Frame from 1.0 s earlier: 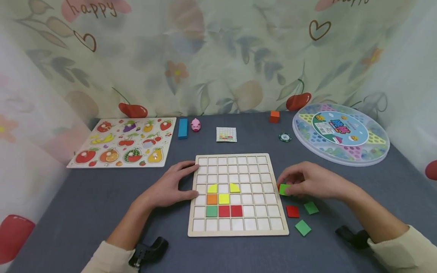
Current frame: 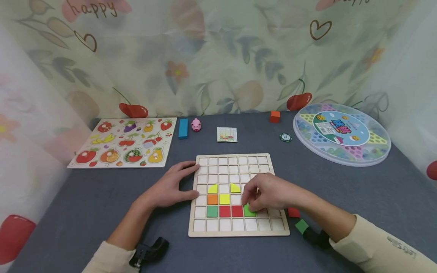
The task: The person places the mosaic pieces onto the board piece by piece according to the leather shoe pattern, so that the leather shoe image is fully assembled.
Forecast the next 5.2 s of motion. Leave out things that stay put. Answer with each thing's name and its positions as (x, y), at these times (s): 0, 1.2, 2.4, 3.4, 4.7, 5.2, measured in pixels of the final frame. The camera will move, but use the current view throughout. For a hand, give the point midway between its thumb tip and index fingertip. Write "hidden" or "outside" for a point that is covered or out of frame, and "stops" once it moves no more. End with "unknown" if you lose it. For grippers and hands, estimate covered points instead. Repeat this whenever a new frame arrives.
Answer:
green square tile: (312, 209) (312, 209) (308, 203) (262, 210) stops
right hand: (248, 205) (275, 201) (301, 200) (257, 205) (286, 214) (296, 224)

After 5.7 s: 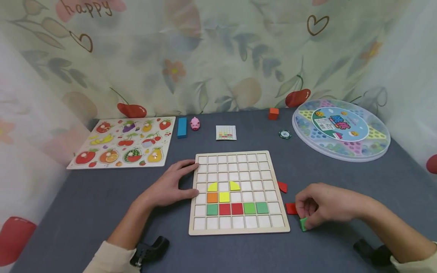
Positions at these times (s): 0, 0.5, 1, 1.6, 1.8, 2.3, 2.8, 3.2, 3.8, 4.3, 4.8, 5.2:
green square tile: (305, 224) (273, 199) (242, 194) (236, 197) stops
red square tile: (292, 209) (292, 209) (292, 209) (292, 209) (292, 209) (292, 209) (292, 209) (291, 209) (290, 209) (274, 195) (249, 196) (248, 197)
right hand: (301, 220) (268, 195) (240, 188) (234, 193) (234, 193) (255, 190) (281, 199) (287, 206) (286, 206) (270, 191) (248, 191) (246, 193)

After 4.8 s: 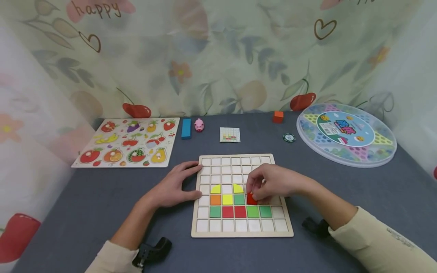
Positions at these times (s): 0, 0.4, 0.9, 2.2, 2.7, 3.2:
red trapezoid tile: (286, 191) (286, 191) (286, 191) (290, 191) (286, 182) hidden
right hand: (251, 194) (249, 195) (261, 185) (284, 190) (280, 185) unknown

